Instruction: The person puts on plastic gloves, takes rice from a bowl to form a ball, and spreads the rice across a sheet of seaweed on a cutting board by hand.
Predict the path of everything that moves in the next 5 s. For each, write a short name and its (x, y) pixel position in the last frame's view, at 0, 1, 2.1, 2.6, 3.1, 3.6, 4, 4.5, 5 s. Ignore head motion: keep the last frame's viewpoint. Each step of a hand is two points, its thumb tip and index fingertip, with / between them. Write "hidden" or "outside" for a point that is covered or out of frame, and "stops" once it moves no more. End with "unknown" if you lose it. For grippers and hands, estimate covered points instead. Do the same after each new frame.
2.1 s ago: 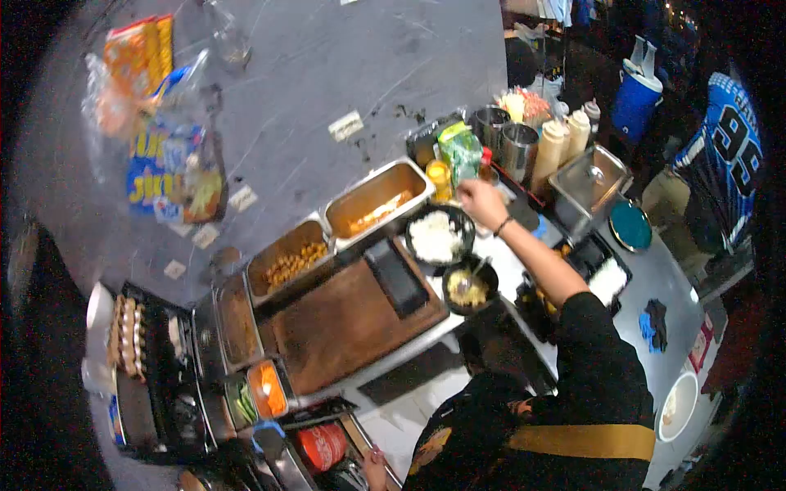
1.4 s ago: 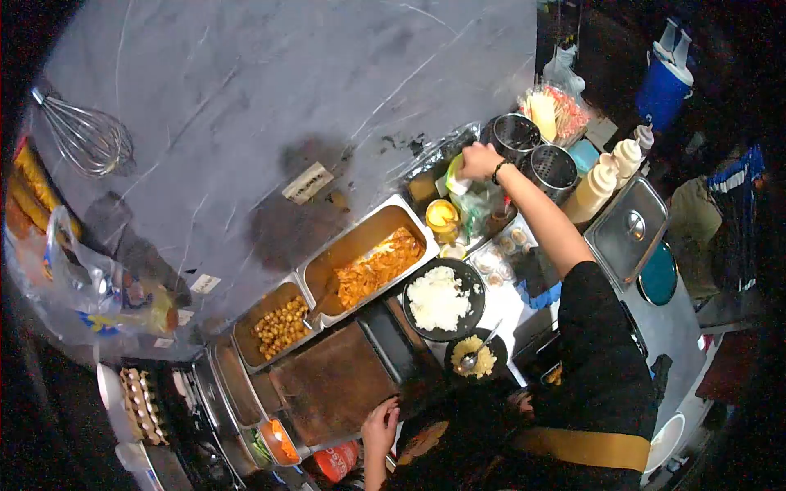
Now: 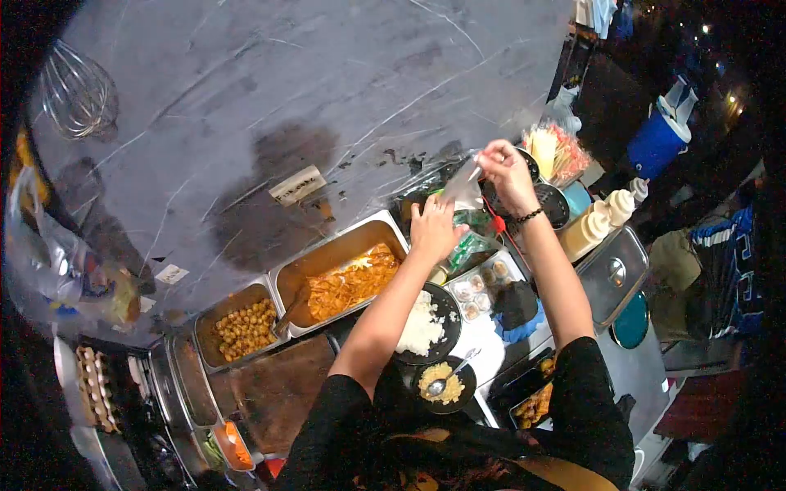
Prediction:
clear plastic glove: (461, 182) (369, 458) outside outside outside outside outside outside outside
clear plastic glove: hidden (416, 436) (573, 449) stops
left hand: (466, 226)/(450, 196) (350, 455)/(341, 454) outside outside outside outside outside outside outside
right hand: (478, 156)/(484, 149) (379, 481)/(390, 465) (590, 466)/(602, 469) outside outside/(585, 488) outside outside outside outside

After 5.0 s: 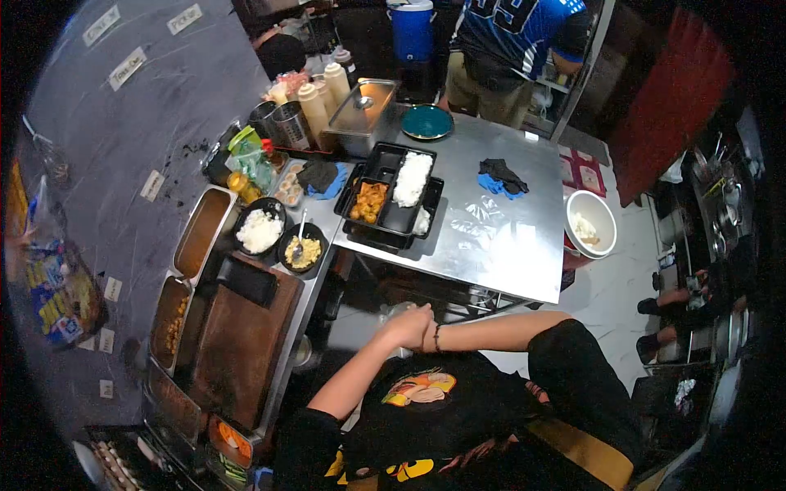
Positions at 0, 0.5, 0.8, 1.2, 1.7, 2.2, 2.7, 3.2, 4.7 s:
clear plastic glove: (397, 322) (407, 286) (472, 270) hidden hidden hidden hidden hidden hidden
clear plastic glove: (485, 227) (485, 227) (485, 227) (485, 227) (492, 236) (483, 236) (458, 241) (386, 290) (348, 436)
left hand: (416, 332)/(426, 320) (448, 307)/(458, 287) (511, 310)/(524, 290) (550, 249)/(542, 234) (513, 272)/(513, 264) (467, 308)/(464, 304) (464, 297)/(454, 283) (391, 332)/(393, 322) (367, 467)/(341, 463)
right hand: (392, 345)/(376, 331) (395, 304)/(380, 283) (445, 281)/(446, 248) (561, 280)/(556, 283) (521, 260)/(529, 225) (492, 216)/(497, 216) (469, 214)/(464, 215) (397, 265)/(399, 264) (360, 456)/(341, 471)

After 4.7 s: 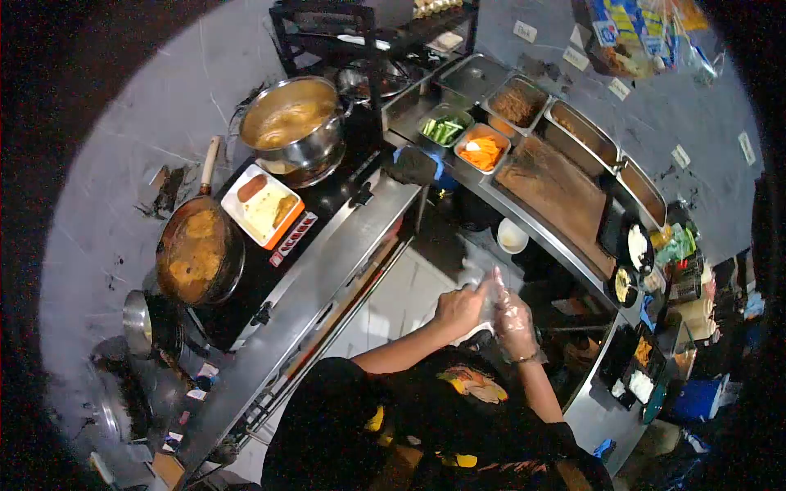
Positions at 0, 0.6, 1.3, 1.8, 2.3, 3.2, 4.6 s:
clear plastic glove: (485, 282) (557, 247) (621, 201) hidden hidden hidden hidden
left hand: (478, 301)/(491, 276) (536, 226)/(564, 221) (629, 159)/(646, 173) (621, 170)/(645, 202) (627, 215)/(623, 224) (620, 218)/(617, 224) (643, 201)/(640, 201)
right hand: (500, 301)/(495, 276) (559, 284)/(558, 261) (638, 200)/(620, 183) (573, 191)/(563, 184) (640, 243)/(648, 228) (639, 247)/(641, 236) (654, 239)/(656, 242)

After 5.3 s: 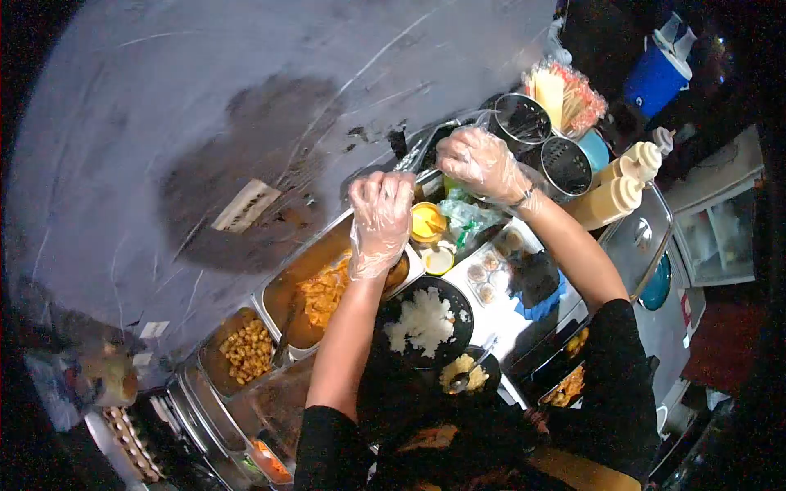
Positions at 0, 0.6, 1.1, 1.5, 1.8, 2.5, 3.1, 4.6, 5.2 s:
clear plastic seaweed packet: (430, 150) (429, 151) (426, 151) (425, 151) (423, 151) (422, 152) (425, 151) (417, 163) (416, 166)
left hand: (402, 196)/(410, 174) (386, 199)/(403, 168) (393, 196)/(408, 170) (391, 201)/(403, 177) (392, 197)/(403, 172) (396, 185)/(390, 174) (396, 182)/(391, 173) (387, 189)/(387, 180) (391, 193)/(390, 183)
right hand: (453, 166)/(447, 158) (450, 162)/(430, 153) (451, 167)/(431, 157) (451, 169)/(429, 163) (444, 172)/(432, 164) (450, 154)/(435, 146) (437, 168)/(417, 155) (426, 175)/(411, 171) (422, 183)/(415, 177)

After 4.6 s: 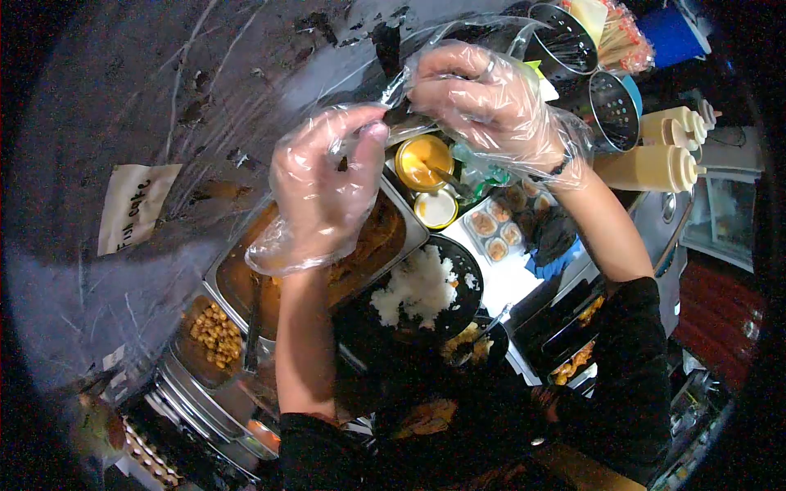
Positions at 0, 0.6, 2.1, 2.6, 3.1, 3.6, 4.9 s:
clear plastic seaweed packet: (418, 80) (415, 84) (376, 99) (399, 77) (417, 75) (388, 115) (421, 66)
left hand: (375, 127)/(374, 110) (382, 132)/(380, 116) (369, 127)/(361, 124) (421, 146)/(428, 117) (465, 146)/(444, 98) (365, 385)/(299, 301) (379, 450)/(379, 444)
right hand: (442, 103)/(419, 95) (436, 115)/(427, 107) (483, 66)/(475, 40) (497, 95)/(498, 88) (534, 99)/(521, 65) unknown

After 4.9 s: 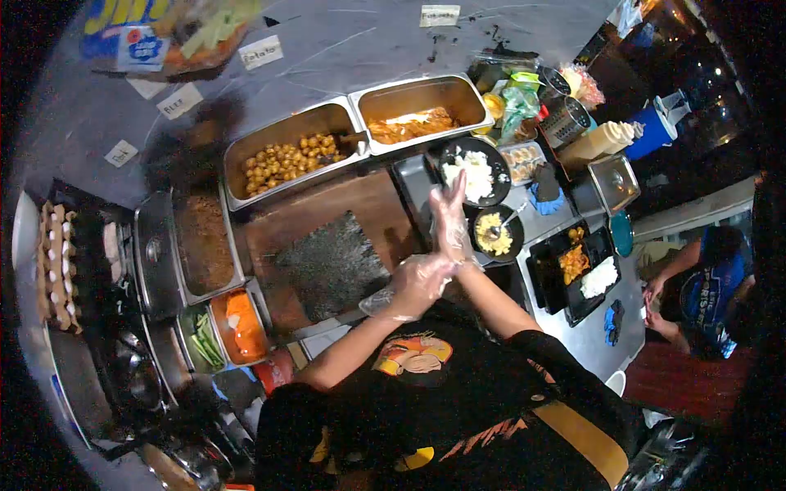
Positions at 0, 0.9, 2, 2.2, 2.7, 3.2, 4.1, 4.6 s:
left hand: (443, 259)/(441, 257) (471, 212)/(470, 209) (279, 208)/(283, 161) (297, 168)/(351, 132) (511, 212)/(568, 240) (521, 245)/(549, 257) (479, 194)/(486, 200) (449, 214)/(461, 208)
right hand: (430, 190)/(462, 170) (456, 132)/(467, 106) (365, 291)/(369, 289) (374, 311)/(371, 314) (504, 262)/(439, 231) (454, 195)/(451, 169) (480, 178)/(474, 158) (470, 184)/(470, 179)

